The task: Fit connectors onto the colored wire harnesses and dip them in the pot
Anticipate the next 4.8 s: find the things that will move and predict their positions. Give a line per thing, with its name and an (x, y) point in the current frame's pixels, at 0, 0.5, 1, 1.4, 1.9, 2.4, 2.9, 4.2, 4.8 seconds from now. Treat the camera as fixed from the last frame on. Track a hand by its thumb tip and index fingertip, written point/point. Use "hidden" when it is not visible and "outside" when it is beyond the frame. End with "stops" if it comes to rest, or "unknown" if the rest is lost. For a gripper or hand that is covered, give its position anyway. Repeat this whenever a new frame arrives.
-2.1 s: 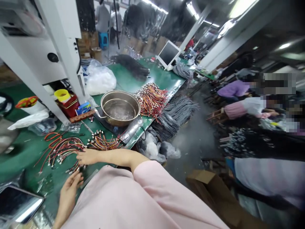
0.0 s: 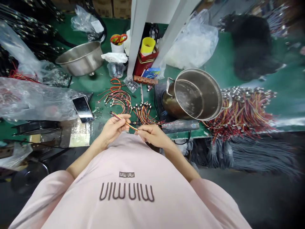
red, yellow and black wire harness: (132, 127) (139, 134) (140, 134) (140, 131) (140, 133) (138, 134) stops
left hand: (126, 120)/(129, 117) (125, 120)/(130, 124) (129, 124)/(132, 125) (133, 127)/(134, 127) (133, 131)/(131, 132) (134, 132)/(130, 133) (134, 134)/(135, 130) stops
right hand: (138, 132)/(136, 137) (150, 142)/(152, 150) (139, 138)/(138, 144) (140, 135)/(140, 139) (138, 136)/(136, 137) (137, 135)/(135, 137) (138, 134)/(136, 134) (138, 136)/(135, 138) (138, 137)/(136, 137)

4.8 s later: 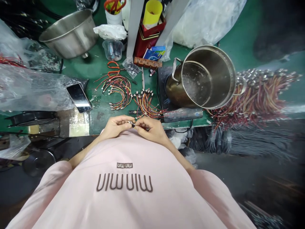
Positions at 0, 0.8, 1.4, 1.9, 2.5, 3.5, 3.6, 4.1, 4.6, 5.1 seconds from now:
red, yellow and black wire harness: (141, 126) (139, 125) (140, 124) (141, 124) (151, 115) hidden hidden hidden hidden hidden
red, yellow and black wire harness: hidden hidden hidden hidden hidden (120, 106) (120, 107) (102, 101) (108, 96) (122, 111)
left hand: (132, 125)/(133, 120) (131, 125)/(132, 119) (130, 126)/(133, 119) (130, 124)/(131, 118) (132, 126)/(134, 113) (117, 118)/(115, 113) (117, 113)/(114, 110) (82, 103)/(86, 105) (80, 96)/(89, 94) (117, 106)/(119, 106)
right hand: (138, 127)/(136, 128) (135, 127)/(135, 127) (136, 127)/(136, 127) (137, 125)/(134, 123) (153, 113)/(152, 118) (121, 108)/(121, 109) (118, 110)/(117, 110) (113, 103)/(112, 104) (123, 104)/(121, 112) (124, 114)/(123, 121)

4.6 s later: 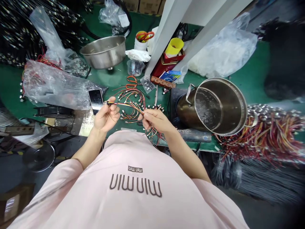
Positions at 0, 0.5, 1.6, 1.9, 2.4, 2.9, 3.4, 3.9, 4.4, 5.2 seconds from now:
red, yellow and black wire harness: (131, 106) (140, 121) (150, 132) (152, 134) (152, 134) (153, 134) (154, 134) stops
left hand: (109, 101)/(115, 100) (137, 115)/(138, 116) (142, 126)/(146, 125) (144, 129)/(148, 126) (148, 131)/(149, 129) (145, 132)/(148, 128) (146, 133)/(148, 129) (143, 130)/(146, 126) (144, 132)/(146, 129) (142, 131)/(144, 127)
right hand: (143, 115)/(138, 121) (141, 124)/(138, 130) (152, 136)/(150, 137) (150, 137)/(150, 138) (149, 134)/(149, 137) (152, 135)/(150, 137) (150, 134)/(149, 135) (149, 134)/(148, 137) (151, 135)/(149, 139) (150, 135)/(146, 135)

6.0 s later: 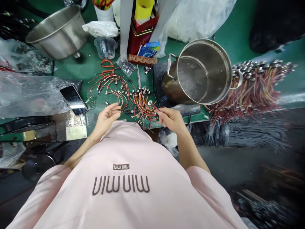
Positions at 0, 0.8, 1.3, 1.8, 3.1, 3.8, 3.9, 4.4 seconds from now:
red, yellow and black wire harness: (153, 112) (146, 110) hidden hidden hidden hidden hidden hidden
red, yellow and black wire harness: hidden hidden (121, 110) (115, 104) (125, 124) (128, 122) (127, 120) (118, 117)
left hand: (121, 115)/(119, 104) (107, 111)/(105, 108) (110, 105)/(109, 102) (107, 105)/(105, 103) (117, 125)/(116, 119) (115, 119)/(114, 119) (111, 117)/(110, 118) (100, 114)/(104, 118)
right hand: (158, 112)/(154, 113) (145, 109)/(145, 105) (135, 112)/(133, 111) (119, 111)/(114, 102) (129, 127)/(126, 127) (132, 127)/(129, 120) (133, 123)/(131, 118) (123, 113)/(120, 113)

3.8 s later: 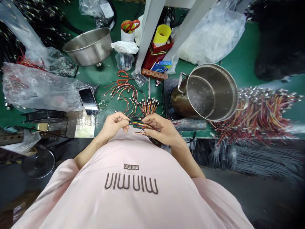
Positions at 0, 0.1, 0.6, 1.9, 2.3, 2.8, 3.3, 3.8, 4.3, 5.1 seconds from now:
red, yellow and black wire harness: (141, 125) (140, 123) (134, 119) (141, 127) (142, 130) (141, 129) (144, 132) (145, 137) (145, 139) (145, 135)
left hand: (130, 121)/(127, 122) (127, 119)/(124, 120) (119, 114)/(120, 119) (131, 125)/(132, 125) (134, 128)/(133, 129) (132, 126)/(133, 128) (132, 127)/(133, 128) (135, 131)/(135, 131) (135, 133)/(135, 133) (138, 131)/(136, 131)
right hand: (144, 130)/(142, 123) (145, 127)/(144, 122) (139, 116)/(136, 116) (144, 128)/(142, 130) (143, 131)/(143, 134) (142, 131)/(144, 133) (152, 129)/(149, 131) (152, 137)/(150, 139) (152, 138)/(148, 141) (148, 137)/(146, 140)

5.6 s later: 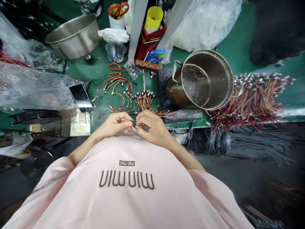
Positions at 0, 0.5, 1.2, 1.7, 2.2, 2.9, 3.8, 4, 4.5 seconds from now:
red, yellow and black wire harness: (140, 127) (139, 125) (140, 120) (142, 121) (142, 120) (142, 121) (141, 122) stops
left hand: (134, 124)/(132, 124) (132, 120)/(132, 123) (131, 117)/(129, 120) (131, 117)/(131, 119) (129, 114)/(130, 117) (130, 116)/(132, 117) (129, 116)/(132, 120) stops
right hand: (139, 125)/(138, 129) (138, 123)/(138, 127) (140, 121)/(139, 122) (139, 121)/(138, 124) (138, 120)/(134, 123) (140, 122)/(138, 123) (140, 122)/(138, 126) (138, 122)/(137, 126) (137, 121)/(136, 125)

